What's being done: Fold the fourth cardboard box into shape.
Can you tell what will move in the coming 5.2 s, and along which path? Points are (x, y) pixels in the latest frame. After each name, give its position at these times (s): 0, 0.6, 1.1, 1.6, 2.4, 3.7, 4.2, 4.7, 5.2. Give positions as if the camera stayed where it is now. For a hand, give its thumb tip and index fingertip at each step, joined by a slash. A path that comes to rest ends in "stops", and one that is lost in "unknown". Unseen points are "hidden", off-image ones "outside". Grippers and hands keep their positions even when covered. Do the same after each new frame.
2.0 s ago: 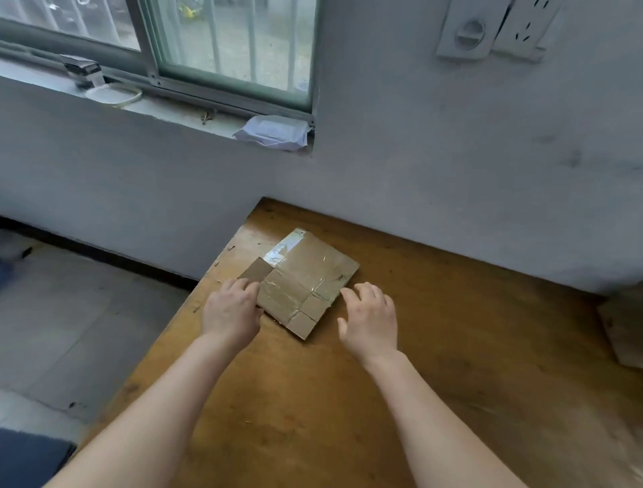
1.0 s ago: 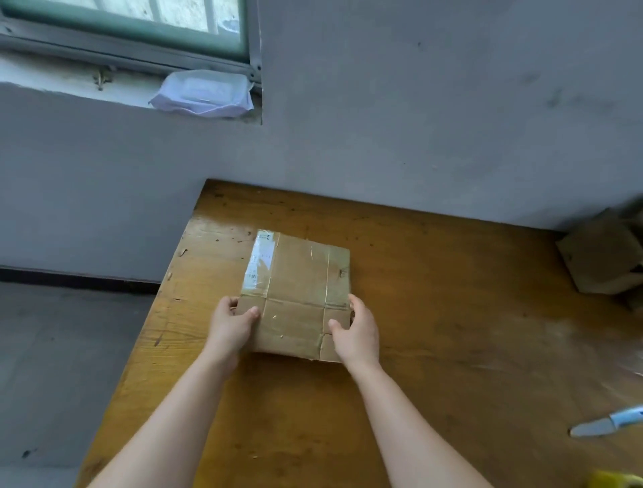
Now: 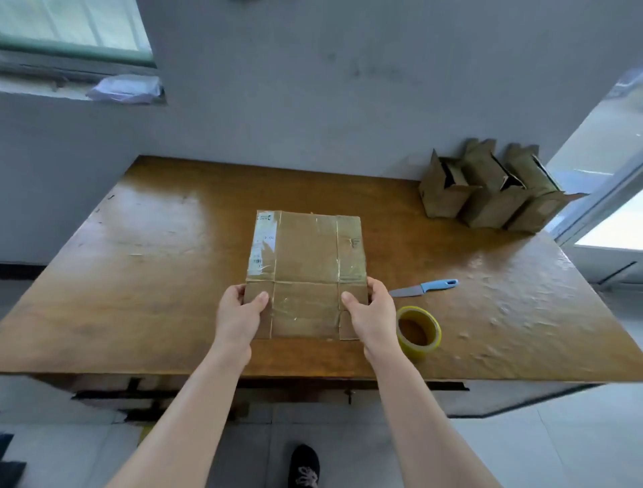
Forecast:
small brown cardboard box: (306, 276) (460, 321) (545, 307) (545, 276) (523, 269) (528, 284) (511, 286) (520, 293) (537, 301)
left hand: (263, 292)/(257, 286) (412, 333)/(400, 323) (490, 318)/(465, 312) (481, 296)/(474, 290) (523, 235)/(485, 228) (498, 289)/(512, 284) (493, 281)/(458, 275) (477, 289)/(458, 282) (550, 299)/(503, 301)
right hand: (344, 292)/(358, 277) (514, 342)/(523, 324) (629, 303)/(608, 310) (576, 250)/(565, 256) (532, 247)/(523, 236) (539, 267)/(507, 245) (533, 271)/(513, 257) (566, 283)/(531, 287) (541, 299)/(522, 289)

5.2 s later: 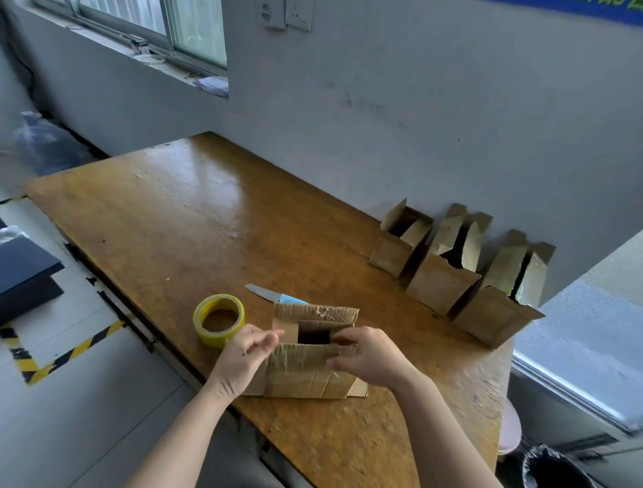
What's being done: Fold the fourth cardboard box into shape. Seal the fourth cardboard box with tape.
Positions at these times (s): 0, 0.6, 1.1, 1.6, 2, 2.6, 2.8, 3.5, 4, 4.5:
small brown cardboard box: (311, 354) (304, 363) (296, 359) (298, 355) (304, 360) (300, 370) (298, 366) (316, 379) stops
yellow tape roll: (219, 320) (219, 320) (219, 318) (234, 320) (278, 300) (296, 323) (295, 321) (296, 320) (302, 319) (303, 316)
left hand: (276, 332)/(286, 334) (287, 354)/(282, 330) (233, 331)/(238, 313) (235, 325)/(232, 322) (268, 294)/(271, 274) (290, 302)/(293, 297) (283, 294)/(281, 302) (290, 282)/(283, 292) (290, 285)/(288, 294) (297, 286)/(296, 296)
right hand: (326, 360)/(328, 344) (323, 352)/(321, 324) (300, 358)/(303, 334) (299, 355)/(304, 332) (299, 355)/(307, 326) (296, 347)/(298, 344) (291, 341)/(296, 338) (298, 333)/(298, 333) (306, 327)/(313, 338) (308, 325)/(309, 281)

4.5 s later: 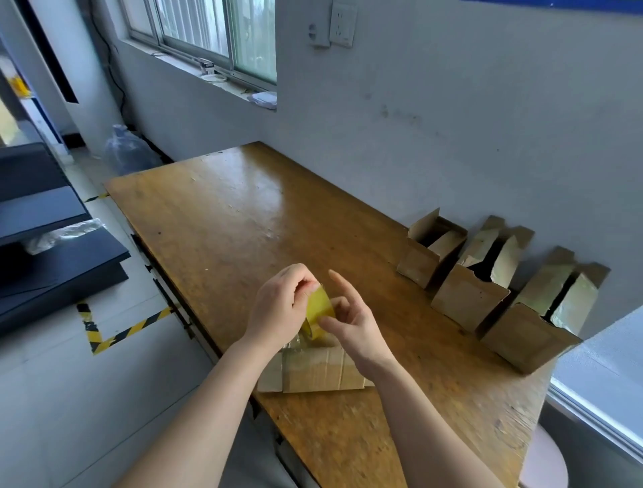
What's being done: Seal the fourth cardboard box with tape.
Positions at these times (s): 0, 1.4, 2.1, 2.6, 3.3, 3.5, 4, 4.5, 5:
small brown cardboard box: (318, 362) (318, 362) (318, 362) (319, 379) (323, 383) (326, 388) (341, 377) (350, 368) (349, 364)
yellow tape roll: (316, 312) (324, 349) (319, 348) (308, 350) (314, 348) (316, 350) (324, 350) (368, 346) (422, 350)
left hand: (310, 280)/(308, 289) (292, 332)/(288, 350) (276, 346)/(276, 362) (283, 351)/(283, 363) (303, 363)/(289, 339) (290, 351)/(300, 341) (303, 337)/(313, 323) stops
right hand: (318, 319)/(323, 278) (300, 326)/(306, 334) (292, 326)/(313, 337) (285, 327)/(304, 340) (291, 318)/(307, 332) (292, 317)/(306, 326) (302, 326)/(321, 342) (341, 317)/(360, 333) (379, 323)/(406, 334)

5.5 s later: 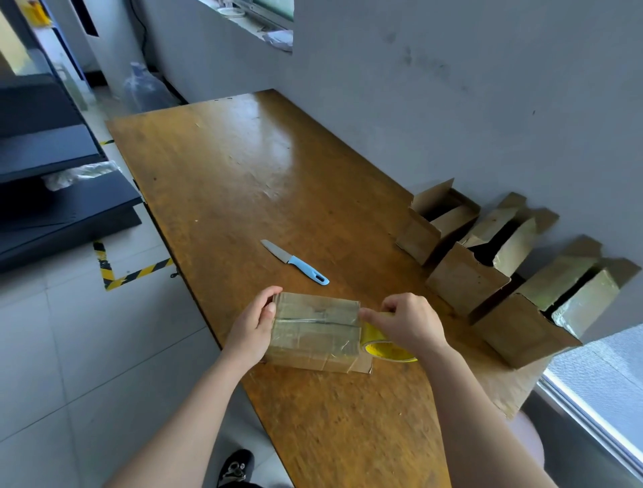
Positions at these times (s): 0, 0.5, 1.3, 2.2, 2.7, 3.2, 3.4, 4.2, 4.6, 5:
small brown cardboard box: (315, 333) (315, 331) (238, 282) (232, 262) (231, 258) (237, 256) stops
yellow tape roll: (390, 338) (386, 346) (271, 339) (265, 340) (256, 329) (255, 327) (258, 328) (256, 323) (251, 326) (252, 327)
blue-handled knife: (295, 262) (295, 262) (295, 262) (295, 262) (295, 262) (295, 262) (295, 262) (281, 255) (292, 292) (292, 283)
left hand: (271, 301)/(281, 286) (296, 309)/(286, 289) (258, 278)/(238, 256) (253, 287)/(235, 244) (250, 290)/(239, 246) (249, 299)/(239, 302) (252, 302)/(244, 297) (261, 301)/(245, 295) (258, 298)/(238, 294) (259, 300)/(240, 292)
right hand: (358, 305)/(385, 324) (356, 309)/(377, 327) (274, 313)/(286, 293) (253, 298)/(262, 319) (248, 306)/(258, 310) (280, 273)/(287, 289) (295, 281)/(302, 261) (287, 254)/(286, 262) (278, 291)/(281, 298) (290, 297)/(286, 303)

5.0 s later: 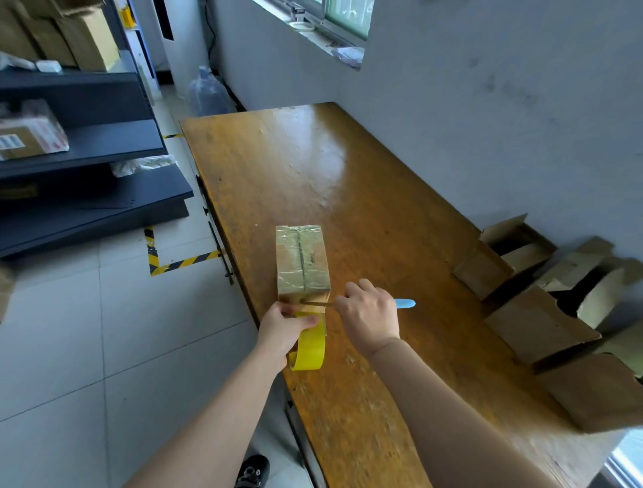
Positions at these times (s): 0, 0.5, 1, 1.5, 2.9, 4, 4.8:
yellow tape roll: (308, 341) (301, 343) (298, 344) (298, 345) (268, 306) (299, 256) (313, 268)
blue-handled knife: (357, 304) (382, 332) (361, 325) stops
left hand: (319, 315)/(299, 304) (315, 321)/(298, 311) (313, 321)/(299, 311) (310, 325)/(297, 315) (279, 286)/(275, 274) (270, 248)/(269, 257) (263, 281)/(266, 284)
right hand: (352, 318)/(350, 323) (368, 321)/(367, 327) (307, 296)/(323, 257) (297, 301)/(306, 262) (276, 271)/(276, 275) (274, 257)/(304, 266) (285, 247)/(305, 249)

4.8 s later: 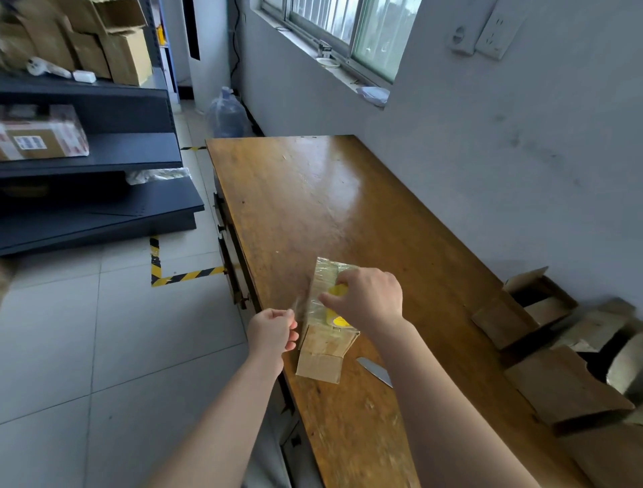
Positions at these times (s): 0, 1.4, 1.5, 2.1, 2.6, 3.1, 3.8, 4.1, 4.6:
small brown cardboard box: (329, 317) (331, 317) (334, 317) (341, 314) (343, 313) (347, 310) (335, 284) stops
yellow tape roll: (343, 307) (341, 312) (345, 311) (367, 314) (389, 340) (377, 348) (331, 336) (330, 351) (331, 359)
left hand: (288, 314)/(291, 318) (302, 299)/(306, 296) (306, 298)/(311, 297) (310, 296)/(317, 301) (311, 296)/(314, 299) (320, 299)/(320, 300) (307, 299)/(309, 281) (304, 299)/(309, 280) (317, 313)/(308, 287)
right hand: (321, 285)/(338, 288) (319, 284)/(336, 291) (323, 282)/(337, 289) (350, 280)/(375, 306) (373, 308)/(388, 323) (367, 316)/(378, 339) (332, 323)/(326, 323) (326, 322)/(332, 341) (319, 315)/(325, 341)

